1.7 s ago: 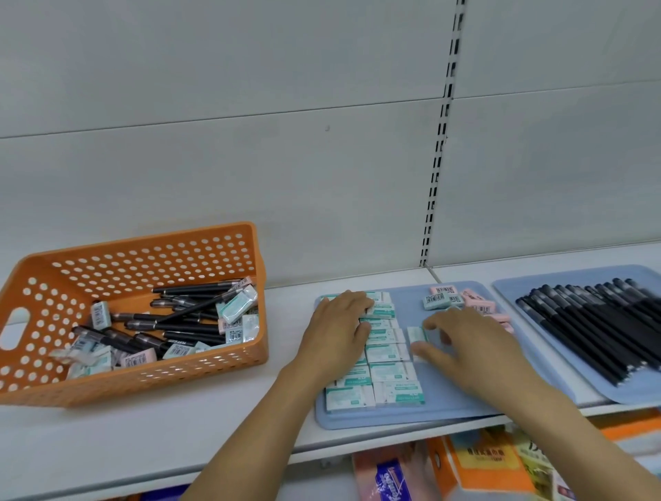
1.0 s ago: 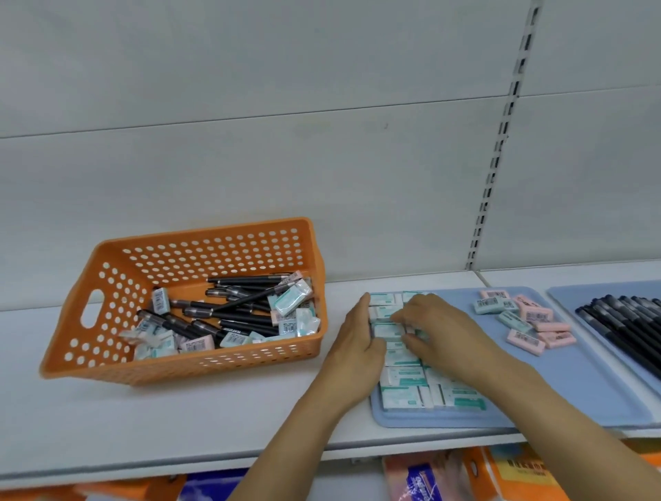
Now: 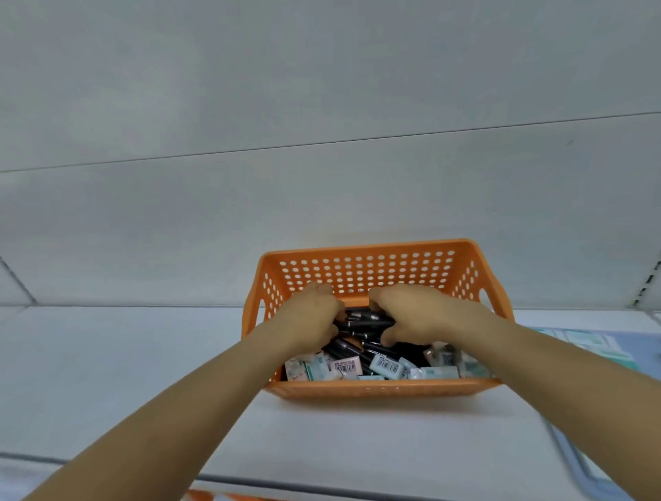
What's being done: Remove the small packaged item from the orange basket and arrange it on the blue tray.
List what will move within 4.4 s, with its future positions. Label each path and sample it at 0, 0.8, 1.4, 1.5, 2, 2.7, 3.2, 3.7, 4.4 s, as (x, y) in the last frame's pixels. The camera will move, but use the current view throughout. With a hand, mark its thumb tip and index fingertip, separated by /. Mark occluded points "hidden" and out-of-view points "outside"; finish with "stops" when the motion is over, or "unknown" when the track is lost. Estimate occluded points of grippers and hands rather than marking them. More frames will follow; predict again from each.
bunch of black pens: (364, 322) (380, 278) (352, 284) (345, 288) (334, 288) (323, 310) (290, 307) (297, 313) (324, 313)
left hand: (338, 323)/(341, 312) (291, 230)/(310, 258) (355, 254)/(350, 262) (337, 257)/(341, 261) (339, 229)/(350, 237) (315, 266)/(332, 273) (273, 253)/(293, 259) (286, 266)/(300, 269) (303, 269)/(326, 274)
right hand: (379, 339)/(375, 315) (358, 263)/(367, 274) (337, 264)/(332, 254) (346, 277)/(329, 264) (371, 207)/(376, 236) (388, 184)/(379, 215) (377, 323)/(378, 309) (343, 288)/(348, 290) (344, 248)/(333, 241)

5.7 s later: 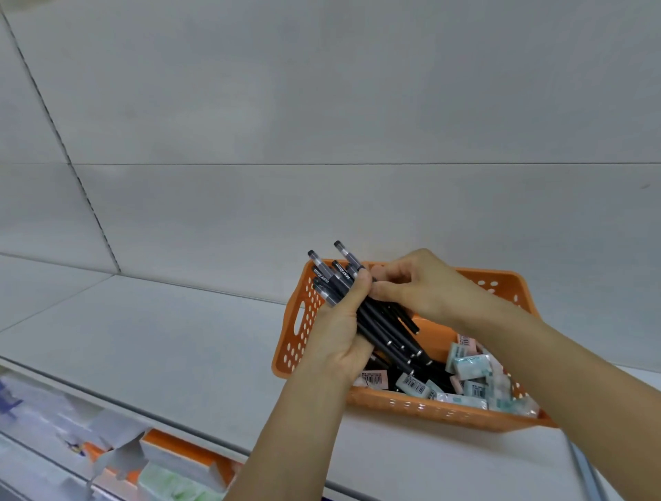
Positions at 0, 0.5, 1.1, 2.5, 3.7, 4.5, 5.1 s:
bunch of black pens: (370, 314) (366, 266) (392, 305) outside outside hidden hidden
bunch of black pens: hidden hidden hidden (350, 343) (350, 343) (350, 343) (385, 346)
left hand: (373, 276)/(386, 278) (382, 235)/(380, 225) (427, 314)/(439, 311) outside outside (527, 392)/(526, 371) (341, 328)/(346, 330)
right hand: (365, 283)/(363, 297) (437, 263)/(381, 270) (362, 269)/(350, 267) outside outside (586, 368)/(564, 356) (398, 368)/(402, 360)

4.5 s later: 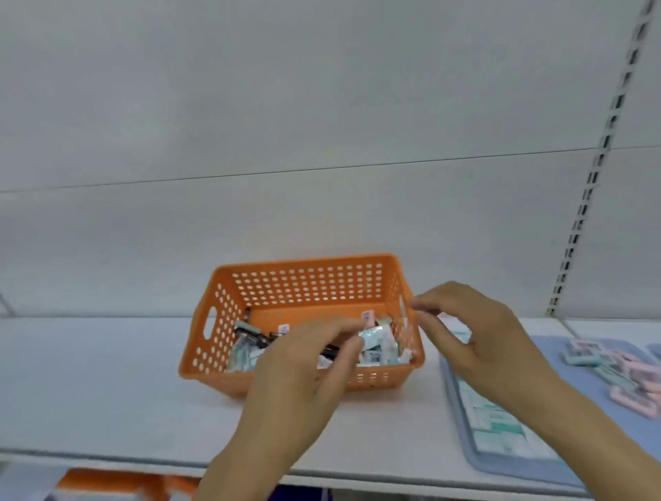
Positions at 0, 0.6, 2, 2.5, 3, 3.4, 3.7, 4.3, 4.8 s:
bunch of black pens: (274, 340) (308, 339) (269, 289) (249, 312) (256, 336) (293, 328) (309, 332) (239, 325) (241, 329)
left hand: (364, 338)/(371, 325) (241, 323)/(250, 325) (236, 245)/(249, 247) (203, 254)/(221, 270) (230, 275)/(234, 289) (267, 273)/(285, 273) (278, 282)/(293, 283) (198, 279)/(212, 278) (201, 284)/(214, 283)
right hand: (419, 316)/(408, 310) (308, 352)/(312, 345) (321, 234)/(310, 258) (285, 316)/(302, 325) (299, 339)/(309, 338) (272, 262)/(281, 274) (268, 276)/(268, 280) (269, 352)/(276, 345) (275, 318)/(280, 322)

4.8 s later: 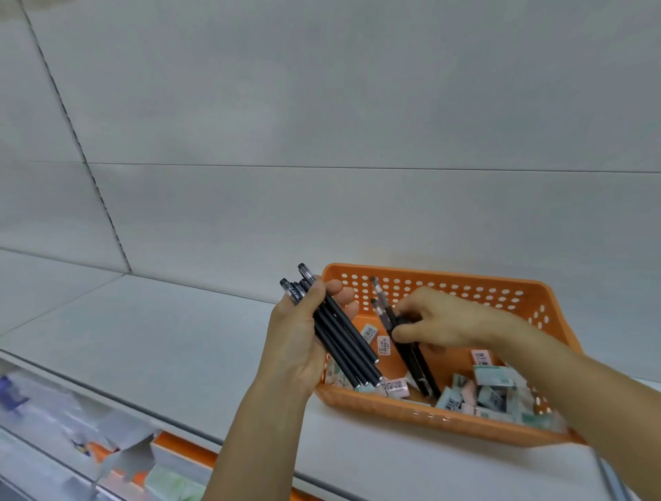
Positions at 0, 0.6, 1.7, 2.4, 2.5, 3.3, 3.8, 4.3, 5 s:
bunch of black pens: (336, 331) (397, 332) (396, 284) (380, 295) (387, 299) outside outside outside hidden
left hand: (323, 283)/(334, 284) (398, 285)/(407, 289) (414, 246)/(397, 229) (401, 253)/(403, 259) (415, 254)/(422, 262) outside outside outside outside
right hand: (391, 333)/(396, 339) (387, 306)/(383, 308) (461, 283)/(418, 269) (431, 288)/(394, 292) (393, 334)/(387, 319) outside outside outside outside

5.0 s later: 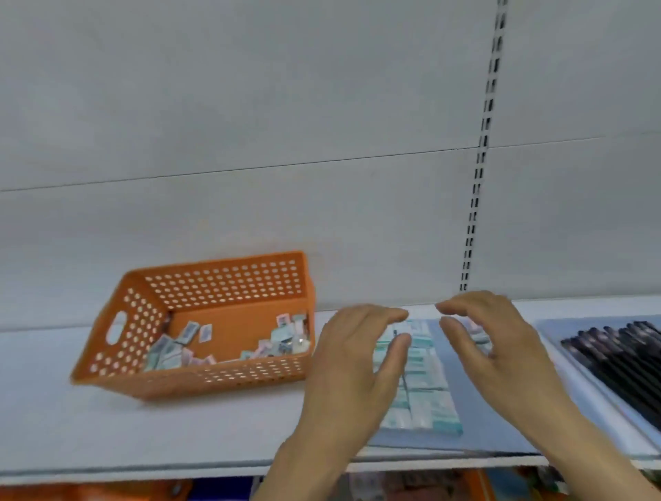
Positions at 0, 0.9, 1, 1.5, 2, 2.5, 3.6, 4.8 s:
handful of white and green erasers: (165, 355) (143, 366) (147, 368) (152, 363) (196, 302) (293, 288) (408, 356) (399, 358)
left hand: (406, 333)/(410, 313) (111, 310)/(122, 290) (109, 312)/(121, 290) (114, 309)/(121, 291) (147, 295)/(151, 260) (279, 293)/(288, 265) (384, 370)/(392, 357) (377, 364)/(376, 332)
right hand: (446, 319)/(437, 311) (146, 368)/(159, 358) (137, 367)/(151, 362) (136, 373)/(145, 361) (193, 304)/(200, 306) (290, 277)/(287, 288) (424, 356)/(428, 332) (420, 373)/(410, 361)

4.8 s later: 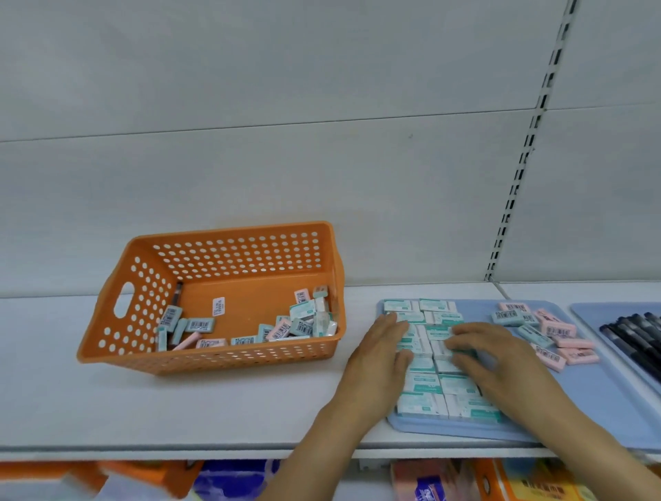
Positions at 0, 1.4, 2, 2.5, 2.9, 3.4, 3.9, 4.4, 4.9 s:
handful of pink and teal erasers: (289, 329) (263, 334) (269, 277) (458, 294) (535, 358) (540, 370) (526, 360) (527, 363) (568, 378)
small teal eraser with barcode: hidden (283, 321) (287, 254) (489, 282) (606, 390) stops
white and green eraser: (303, 309) hidden (319, 273) (511, 304) (567, 367) (534, 338) hidden hidden hidden
left hand: (408, 346)/(406, 313) (289, 332)/(297, 320) (271, 267)/(277, 263) (449, 277)/(459, 260) (530, 342)/(529, 332) (429, 330)/(436, 314) (418, 375)/(421, 360) (532, 377)/(524, 342) (578, 392)/(566, 357)
right hand: (453, 357)/(442, 344) (298, 330)/(293, 321) (304, 260)/(303, 249) (496, 279)/(490, 278) (568, 342)/(561, 343) (554, 346)/(544, 317) (505, 362)/(500, 334) (577, 370)/(536, 332) (611, 364)/(625, 358)

